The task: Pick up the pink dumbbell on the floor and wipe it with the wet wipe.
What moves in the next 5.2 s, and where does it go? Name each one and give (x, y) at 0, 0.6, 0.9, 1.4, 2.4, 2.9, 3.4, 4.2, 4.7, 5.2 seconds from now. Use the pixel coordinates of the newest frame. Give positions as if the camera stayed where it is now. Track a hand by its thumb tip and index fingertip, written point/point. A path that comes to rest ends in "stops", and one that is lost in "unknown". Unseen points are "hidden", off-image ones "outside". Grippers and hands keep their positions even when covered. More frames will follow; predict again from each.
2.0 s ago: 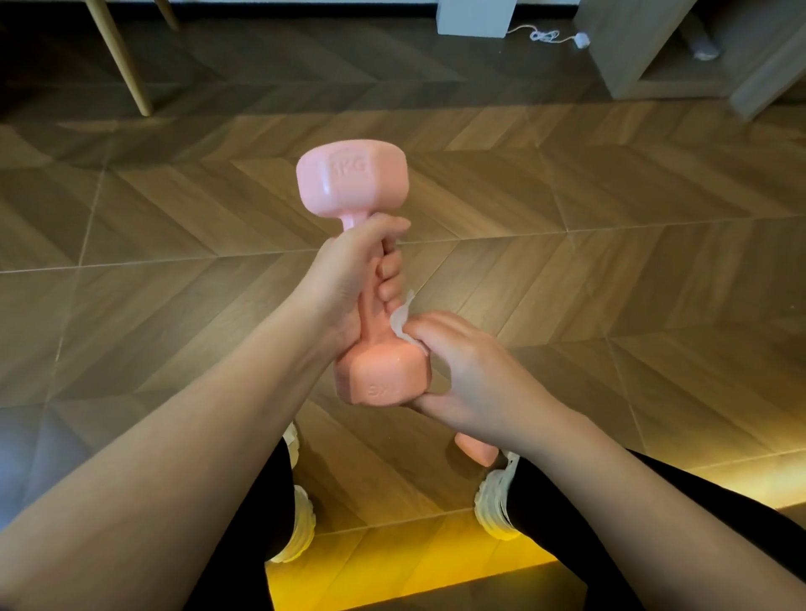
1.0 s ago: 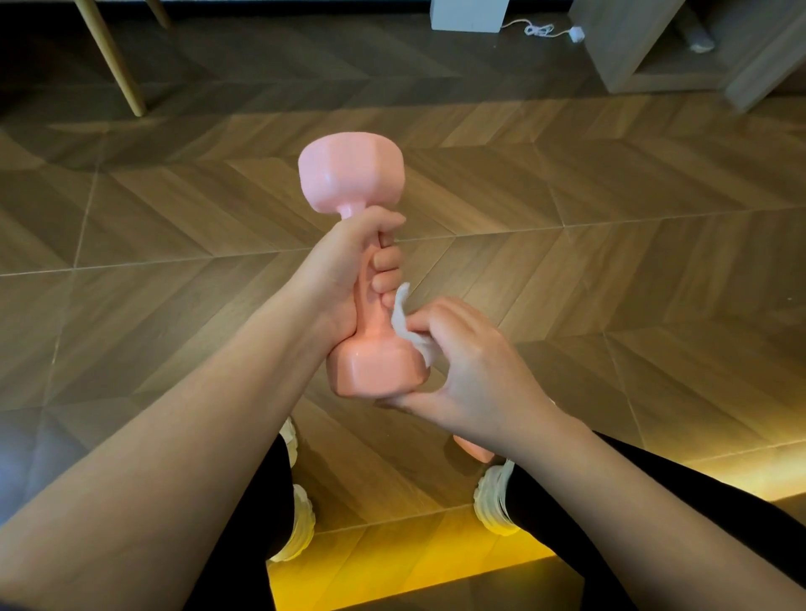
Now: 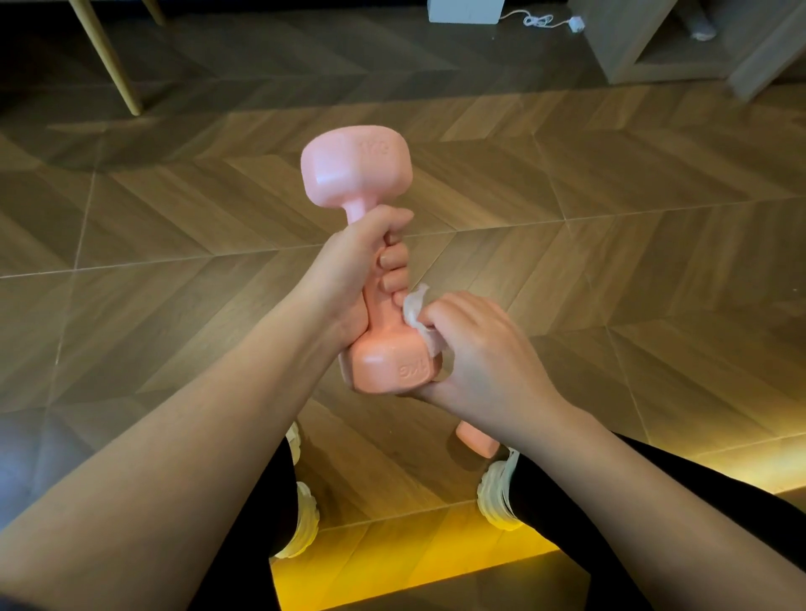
pink dumbbell: (373, 267) (380, 276) (376, 283) (367, 282) (380, 277) (363, 272) (380, 288) (371, 275) (382, 273) (381, 280)
white wet wipe: (418, 316) (408, 319) (404, 319) (400, 312) (413, 315) (405, 307) (406, 333) (403, 316) (420, 325) (413, 334)
left hand: (411, 218)/(387, 241) (427, 228)/(405, 246) (413, 224)/(397, 249) (394, 230)/(379, 241) (416, 212)/(395, 236) (393, 211)/(373, 233) (420, 227)/(395, 250) (409, 223)/(384, 242) (417, 223)/(388, 242) (426, 237)/(403, 253)
right hand: (387, 382)/(422, 338) (377, 400)/(400, 342) (375, 404)/(400, 347) (371, 408)/(389, 355) (372, 403)/(413, 345) (373, 401)/(400, 333) (371, 416)/(398, 355) (367, 402)/(420, 345) (381, 419)/(421, 355) (383, 403)/(417, 388)

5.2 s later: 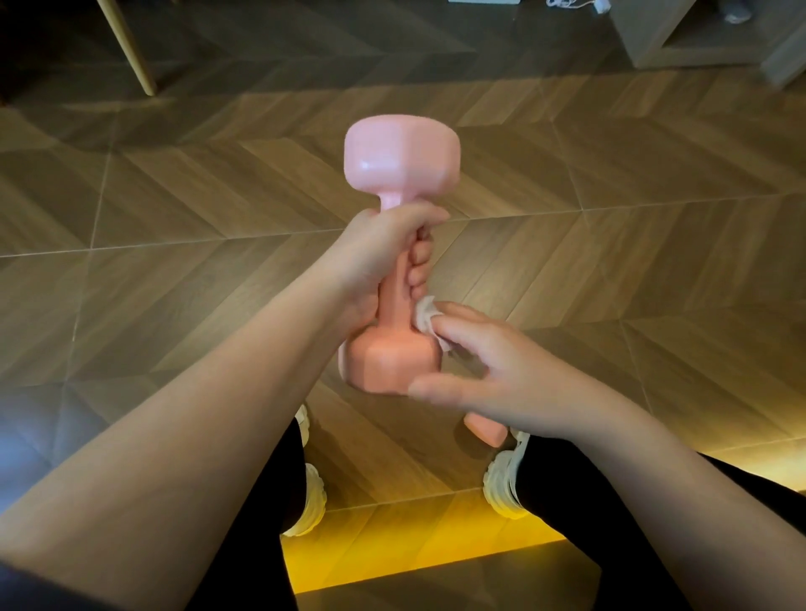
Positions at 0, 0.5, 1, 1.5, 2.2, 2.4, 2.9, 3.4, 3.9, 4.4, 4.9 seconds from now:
pink dumbbell: (397, 262) (381, 268) (398, 278) (412, 285) (523, 215) (538, 214) (530, 242) (516, 225) (534, 235) (549, 228) (543, 223)
white wet wipe: (429, 317) (465, 319) (449, 306) (412, 330) (469, 237) (484, 227) (545, 215) (534, 201) (567, 212) (580, 208) (570, 208)
left hand: (444, 219)/(420, 234) (424, 227)/(407, 236) (441, 226)/(421, 243) (461, 238)/(447, 251) (456, 239)/(474, 277) (488, 249)/(492, 265) (487, 274)/(475, 279) (467, 256)/(470, 271) (487, 276)/(466, 261) (481, 234)/(503, 296) (505, 300)/(464, 215)
right hand: (397, 386)/(432, 372) (459, 303)/(471, 308) (423, 329)/(425, 327) (412, 334)/(408, 334) (481, 250)/(463, 248) (500, 235)/(478, 238) (578, 189)/(544, 210) (547, 217)/(532, 194) (596, 188)/(550, 186) (601, 178)/(563, 171) (600, 186)/(560, 182)

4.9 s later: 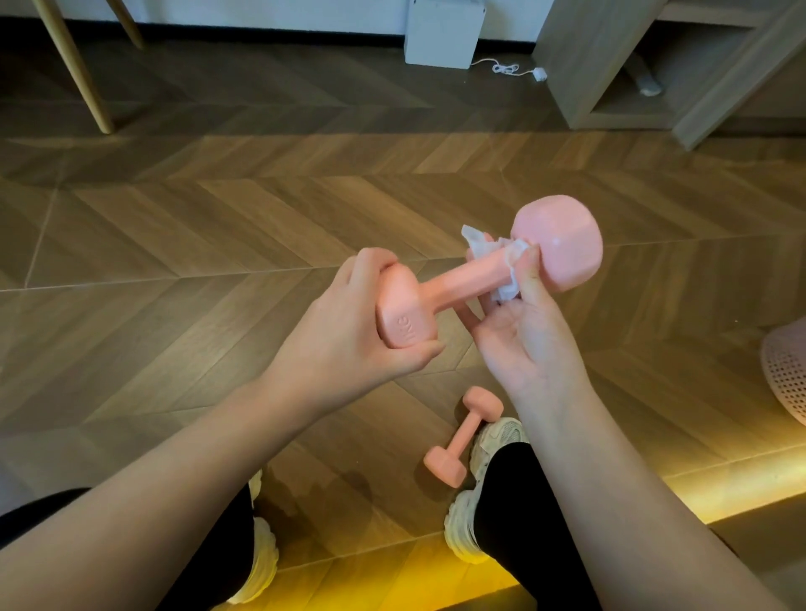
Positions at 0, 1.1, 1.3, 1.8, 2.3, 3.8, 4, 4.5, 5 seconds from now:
pink dumbbell: (476, 277) (491, 272) (491, 282) (496, 277) (460, 268) (499, 269) (497, 264) (507, 242) (498, 248)
white wet wipe: (501, 262) (513, 258) (516, 260) (524, 260) (496, 246) (541, 234) (536, 232) (456, 260) (456, 260)
left hand: (442, 350)/(403, 269) (447, 350)/(419, 233) (436, 285)/(429, 299) (459, 358)/(424, 259) (419, 307)/(401, 276) (432, 284)/(443, 329) (411, 257)/(452, 349) (451, 321)/(417, 271) (447, 328)/(414, 281)
right hand: (523, 246)/(493, 237) (536, 244)/(506, 238) (544, 241)/(505, 235) (546, 242)/(519, 238) (517, 261)/(486, 238) (550, 237)/(519, 230) (548, 236)/(519, 221) (459, 272)/(430, 264) (463, 270)/(439, 254)

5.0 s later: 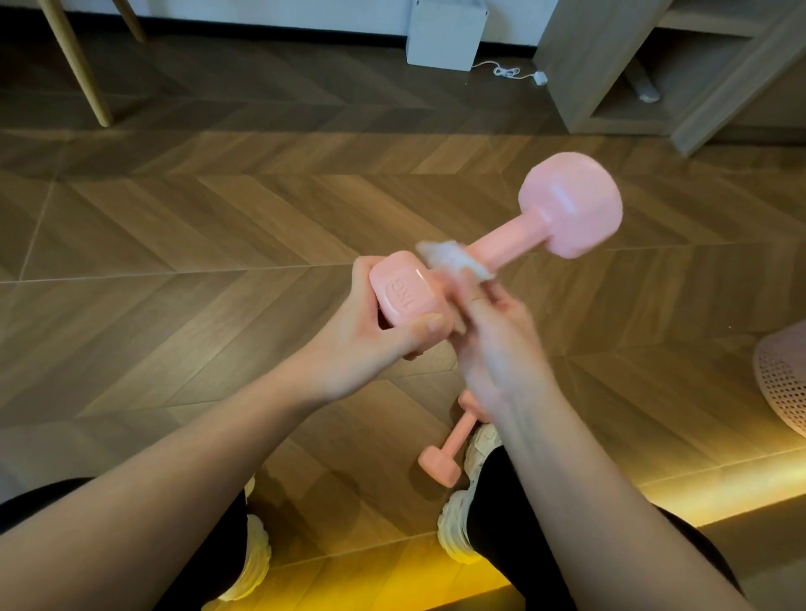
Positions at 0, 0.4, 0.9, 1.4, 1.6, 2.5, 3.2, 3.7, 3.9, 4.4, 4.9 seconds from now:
pink dumbbell: (496, 248) (497, 240) (491, 263) (487, 258) (482, 261) (482, 257) (491, 241) (479, 263) (480, 246) (485, 262) (466, 256)
white wet wipe: (455, 259) (440, 263) (454, 265) (523, 244) (520, 242) (523, 237) (456, 248) (509, 231) (441, 257) (523, 235) (428, 266)
left hand: (445, 327)/(413, 279) (397, 243)/(445, 326) (423, 329)/(418, 243) (407, 321)/(409, 240) (410, 321)/(414, 241) (408, 315)/(402, 229) (439, 324)/(404, 261) (442, 341)/(407, 267) (431, 312)/(420, 285) (408, 281)/(443, 335) (389, 264)/(432, 323)
right hand: (461, 269)/(437, 253) (439, 275)/(422, 253) (442, 265)/(425, 255) (532, 228)/(501, 225) (521, 235)/(494, 227) (526, 236)/(491, 221) (454, 259)/(432, 255) (504, 242)/(474, 235) (440, 272)/(418, 269) (528, 230)/(498, 221) (426, 274)/(406, 273)

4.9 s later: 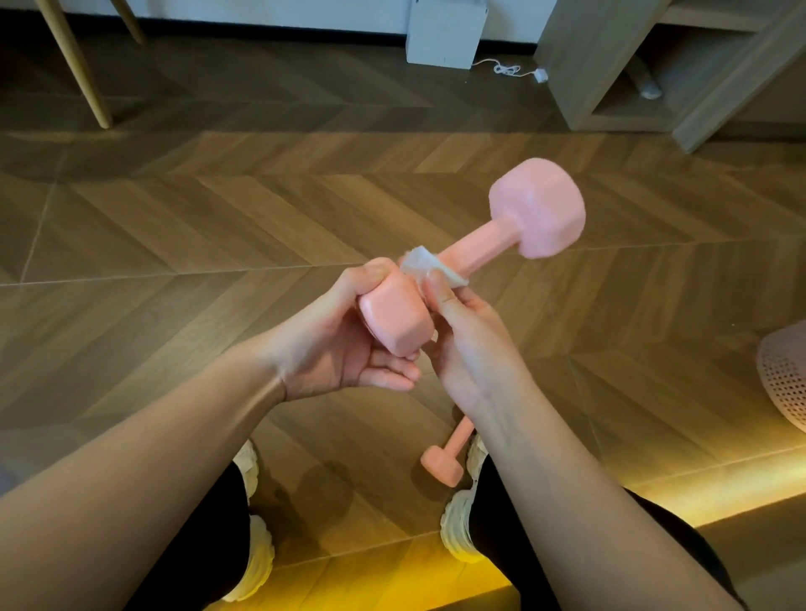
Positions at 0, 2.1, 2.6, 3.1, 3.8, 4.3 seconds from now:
white wet wipe: (431, 266) hidden hidden (450, 237) (496, 227) (488, 233)

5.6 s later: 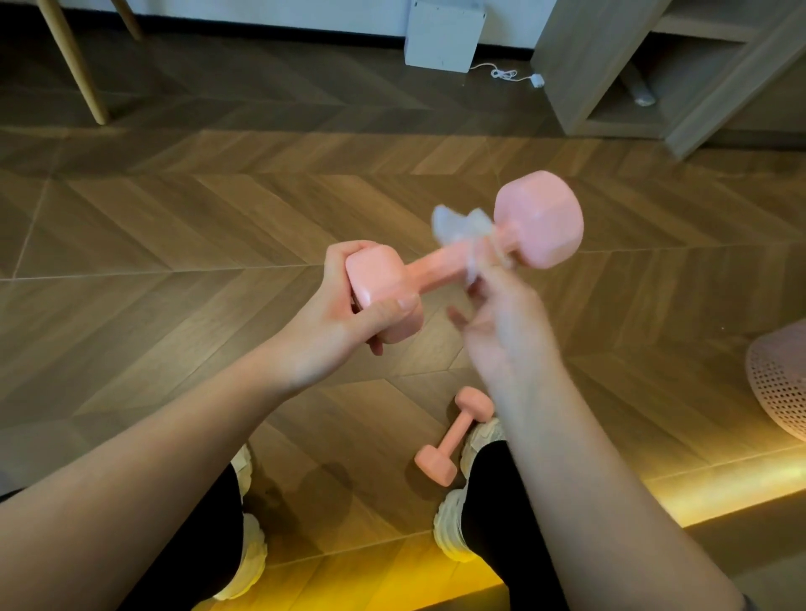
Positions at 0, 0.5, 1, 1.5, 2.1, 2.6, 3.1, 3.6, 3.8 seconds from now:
pink dumbbell: (455, 259) (457, 261) (463, 267) (456, 272) (465, 268) (449, 270) (443, 264) (449, 264) (435, 271)
white wet wipe: (462, 232) (451, 243) (481, 235) (480, 242) (490, 235) (471, 239) (464, 241) (421, 264) (409, 271)
left hand: (413, 301)/(384, 251) (421, 315)/(380, 244) (418, 282)/(403, 276) (416, 310)/(385, 260) (407, 299)/(393, 260) (405, 308)/(377, 264) (405, 330)/(365, 246) (411, 310)/(374, 254) (394, 285)/(373, 265)
right hand: (469, 241)/(459, 237) (456, 251)/(447, 245) (478, 248)/(462, 246) (489, 241)/(471, 246) (507, 235)/(488, 240) (482, 236)/(471, 241) (469, 241)/(459, 239) (410, 276)/(403, 273) (400, 278)/(393, 273)

